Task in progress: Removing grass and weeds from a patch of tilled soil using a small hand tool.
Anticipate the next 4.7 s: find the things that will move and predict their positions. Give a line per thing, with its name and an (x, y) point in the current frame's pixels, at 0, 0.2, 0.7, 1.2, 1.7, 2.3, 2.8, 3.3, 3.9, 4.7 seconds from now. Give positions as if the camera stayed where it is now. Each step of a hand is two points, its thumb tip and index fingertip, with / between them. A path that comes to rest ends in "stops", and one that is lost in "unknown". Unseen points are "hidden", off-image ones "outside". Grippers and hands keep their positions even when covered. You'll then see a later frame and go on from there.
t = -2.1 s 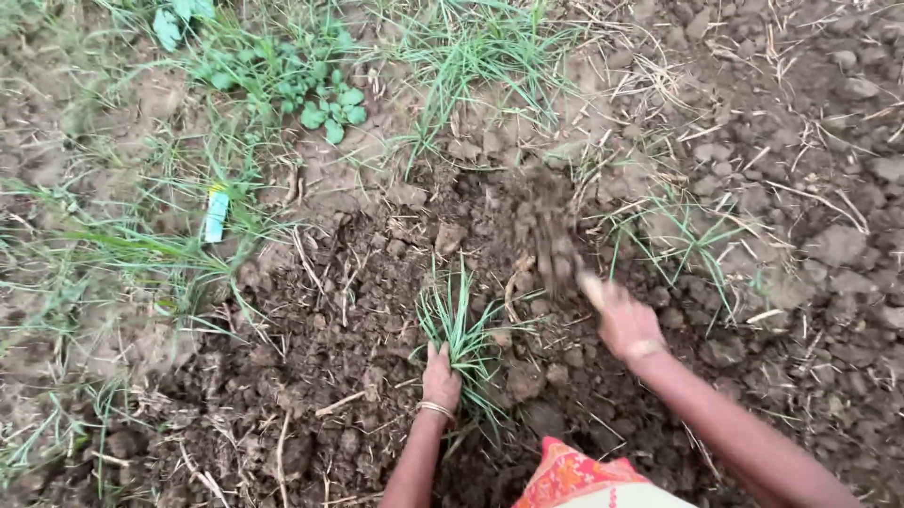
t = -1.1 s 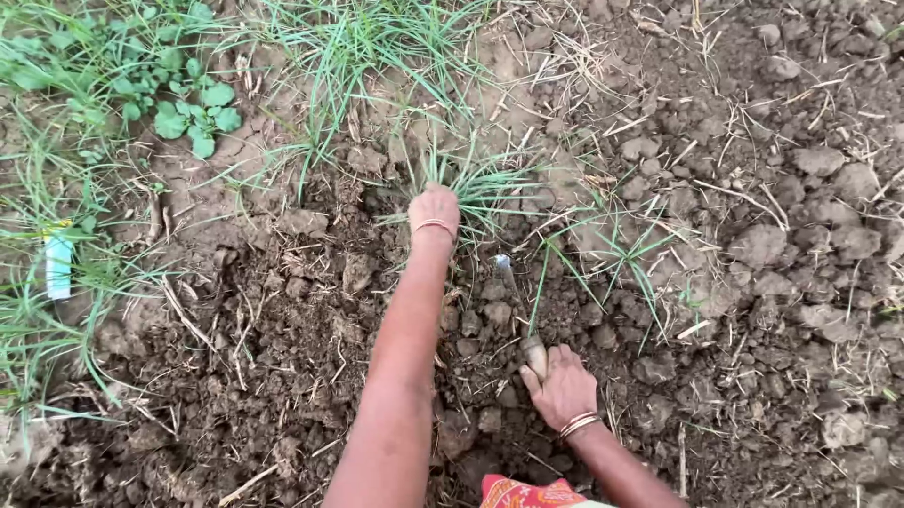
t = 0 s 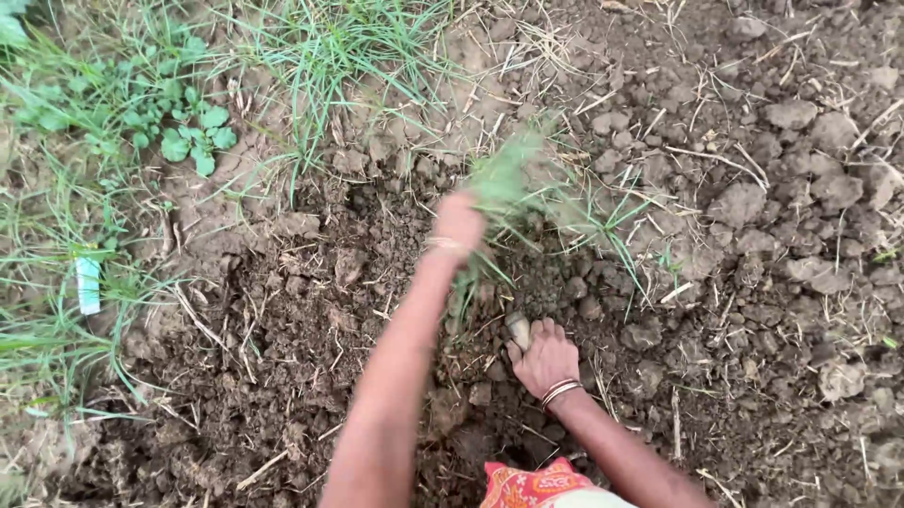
small hand hoe with wooden handle: (516, 322) (509, 313) (517, 318) (521, 312) (522, 311) (520, 321) (524, 321) (523, 317) (516, 327) (608, 443)
bunch of long green grass: (494, 205) (318, 243) (231, 365) (450, 239) (519, 220) (376, 343) (457, 259) (502, 208) (305, 279) (395, 378)
left hand: (483, 207)/(494, 199) (341, 244)/(340, 239) (281, 328)/(291, 327) (430, 247)/(437, 223) (502, 221)/(497, 227) (377, 336)/(380, 351) (451, 268)/(438, 250) (493, 226)/(489, 215) (312, 259)/(307, 245) (391, 414)/(388, 398)
right hand: (509, 343)/(536, 334) (505, 342)/(531, 332) (511, 345)/(538, 336) (516, 334)/(540, 327) (518, 332)/(540, 323) (517, 347)/(542, 337) (517, 344)/(543, 336) (517, 340)/(542, 330) (510, 352)/(535, 346) outside/(647, 448)

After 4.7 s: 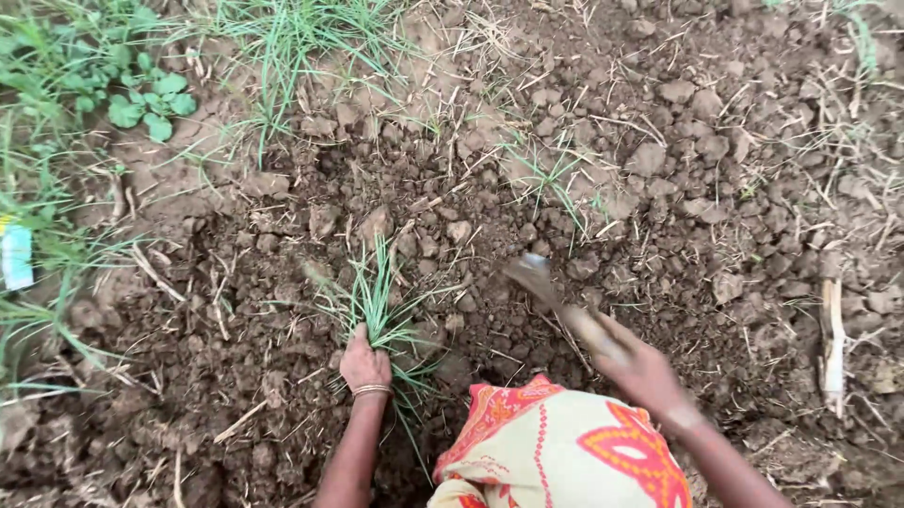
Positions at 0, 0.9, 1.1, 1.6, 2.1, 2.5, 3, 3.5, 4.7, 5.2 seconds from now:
small hand hoe with wooden handle: (571, 313) (573, 263) (554, 196) (542, 288) (633, 261) (620, 302) (603, 210) (655, 289) (614, 316) (614, 316)
bunch of long green grass: (374, 317) (381, 319) (385, 322) (387, 312) (387, 315) (383, 312) (390, 312) (393, 306) (383, 318) (387, 321)
left hand: (374, 351)/(369, 337) (377, 355)/(371, 334) (379, 354)/(372, 329) (383, 346)/(378, 327) (377, 351)/(374, 332) (381, 341)/(376, 325) (384, 346)/(379, 326) (389, 342)/(383, 323) (382, 348)/(376, 334) (383, 352)/(379, 335)
right hand: (591, 357)/(601, 313) (576, 289)/(590, 262) (553, 213)/(568, 192) (561, 338)/(566, 293) (630, 282)/(648, 254) (621, 337)/(640, 309) (604, 236)/(611, 225) (684, 342)/(689, 307) (614, 201)/(619, 190) (562, 159)/(569, 153)

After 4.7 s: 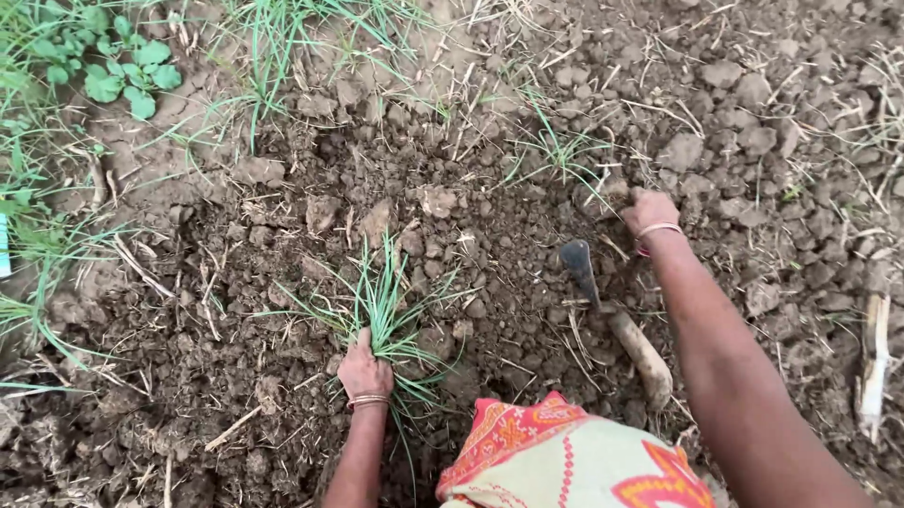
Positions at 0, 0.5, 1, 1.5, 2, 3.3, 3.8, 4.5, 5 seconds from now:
small hand hoe with wooden handle: (616, 319) (616, 319) (616, 319) (616, 319) (616, 319) (616, 319) (616, 319) (596, 213) (572, 87)
bunch of long green grass: (379, 322) (383, 325) (383, 335) (385, 326) (449, 317) (254, 386) (487, 303) (163, 326) outside
small tuft of grass: (559, 155) (559, 155) (518, 164) (475, 237) hidden hidden hidden hidden hidden
left hand: (376, 353)/(371, 339) (377, 359)/(374, 340) (381, 359)/(372, 342) (380, 360)/(374, 338) (465, 369)/(420, 336) (246, 407)/(253, 376) (458, 326)/(458, 320) (160, 346)/(150, 343) outside
right hand: (627, 210)/(632, 198) (578, 164)/(586, 157) (525, 173)/(514, 167) (493, 255)/(477, 243) (467, 339)/(447, 339) unknown

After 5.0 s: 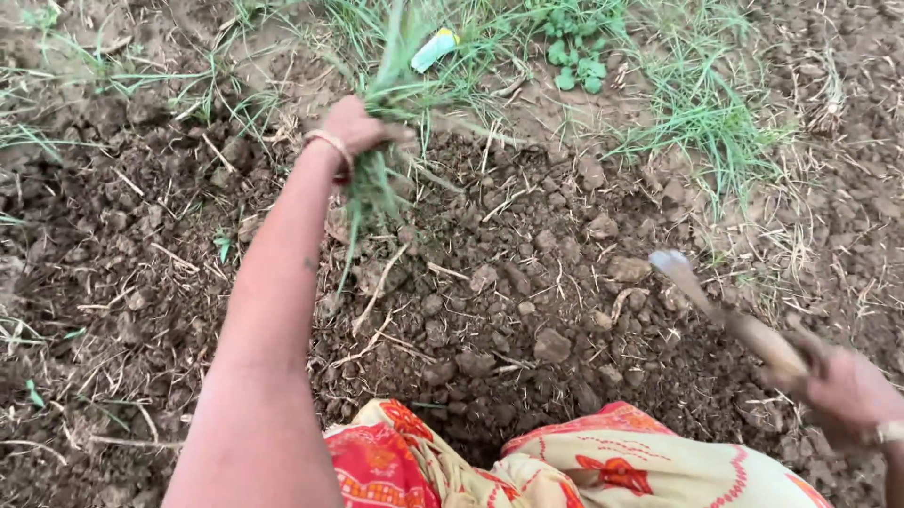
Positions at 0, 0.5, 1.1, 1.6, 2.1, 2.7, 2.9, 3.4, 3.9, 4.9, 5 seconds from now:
small hand hoe with wooden handle: (740, 325) (614, 310) (614, 327) (605, 304) (583, 305) (537, 354) (490, 356) (691, 418) (619, 335) (605, 333) (606, 330)
bunch of long green grass: (384, 113) (405, 201) (450, 229) (454, 231) (456, 234) (410, 249) (384, 254) (493, 241) (612, 264) (603, 226) (568, 232)
left hand: (408, 136)/(395, 129) (383, 212)/(380, 205) (435, 234)/(433, 234) (436, 236)/(433, 237) (436, 238)/(434, 238) (392, 247)/(396, 244) (365, 250)/(366, 247) (478, 241)/(487, 232) (604, 263)/(609, 252) (617, 230)/(604, 222) (573, 234)/(564, 229)
right hand: (761, 379)/(782, 356) (625, 298)/(617, 279) (633, 323)/(629, 308) (608, 310)/(598, 291) (572, 296)/(590, 281) (581, 347)/(571, 325) (553, 350)/(543, 337) (750, 414)/(756, 397) (651, 329)/(677, 310) (646, 331)/(674, 316) (642, 334)/(668, 319)

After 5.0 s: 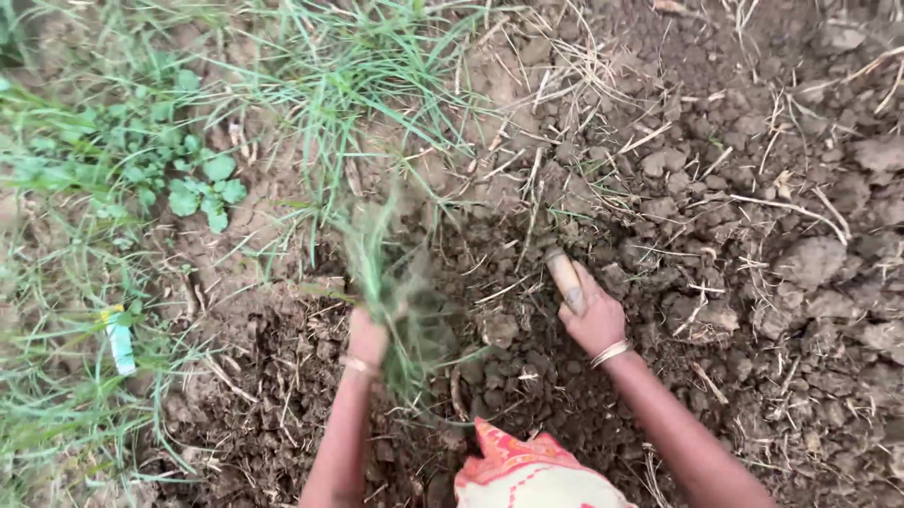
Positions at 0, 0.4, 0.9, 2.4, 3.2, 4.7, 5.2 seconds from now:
small hand hoe with wooden handle: (557, 261) (564, 345) (632, 302) (600, 306) (604, 313) (662, 337) (503, 273)
bunch of long green grass: (393, 303) (381, 354) (377, 361) (484, 291) (400, 289) (343, 375) (446, 230)
left hand: (396, 306)/(388, 300) (372, 373)/(375, 364) (387, 370)/(379, 356) (494, 299)/(481, 270) (394, 289)/(385, 293) (356, 374)/(348, 371) (440, 244)/(433, 223)
right hand: (562, 307)/(579, 260) (604, 404)/(592, 338) (647, 338)/(670, 309) (599, 344)/(624, 330) (601, 348)/(627, 332) (686, 400)/(703, 337) (516, 293)/(515, 252)

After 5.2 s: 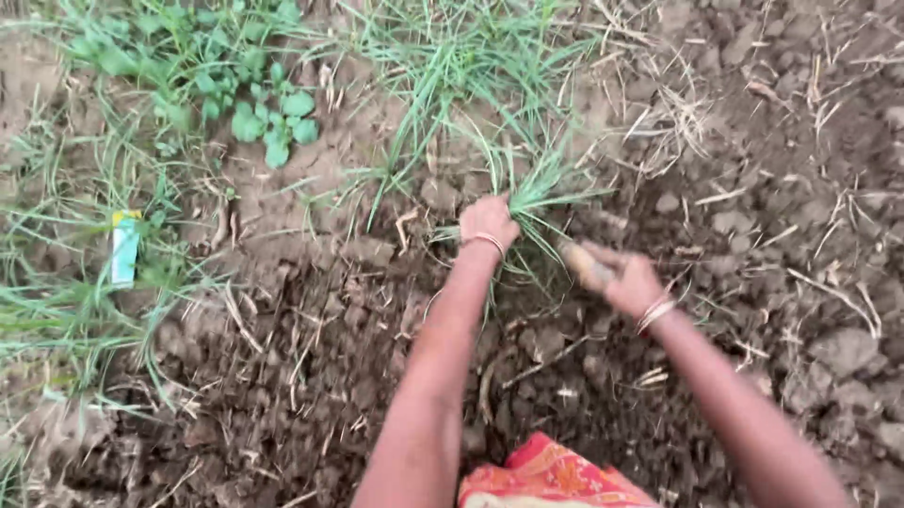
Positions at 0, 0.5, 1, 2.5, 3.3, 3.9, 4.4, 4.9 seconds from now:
small hand hoe with wooden handle: (572, 254) (569, 244) (568, 264) (541, 227) (537, 221) (538, 214) (505, 366) (470, 277)
bunch of long green grass: (523, 205) (491, 209) (350, 328) (512, 151) (475, 176) (316, 330) (303, 354) (310, 353)
left hand: (514, 215)/(510, 195) (491, 213)/(486, 193) (358, 327)/(351, 320) (504, 182)/(493, 160) (480, 180)/(470, 166) (334, 320)/(330, 306) (305, 358)/(295, 361) (313, 367)/(310, 366)
right hand: (583, 273)/(588, 238) (581, 279)/(587, 240) (594, 314)/(599, 279) (540, 259)/(558, 237) (541, 255)/(560, 233) (539, 249)/(560, 228) (549, 356)/(526, 339) (510, 295)/(506, 282)

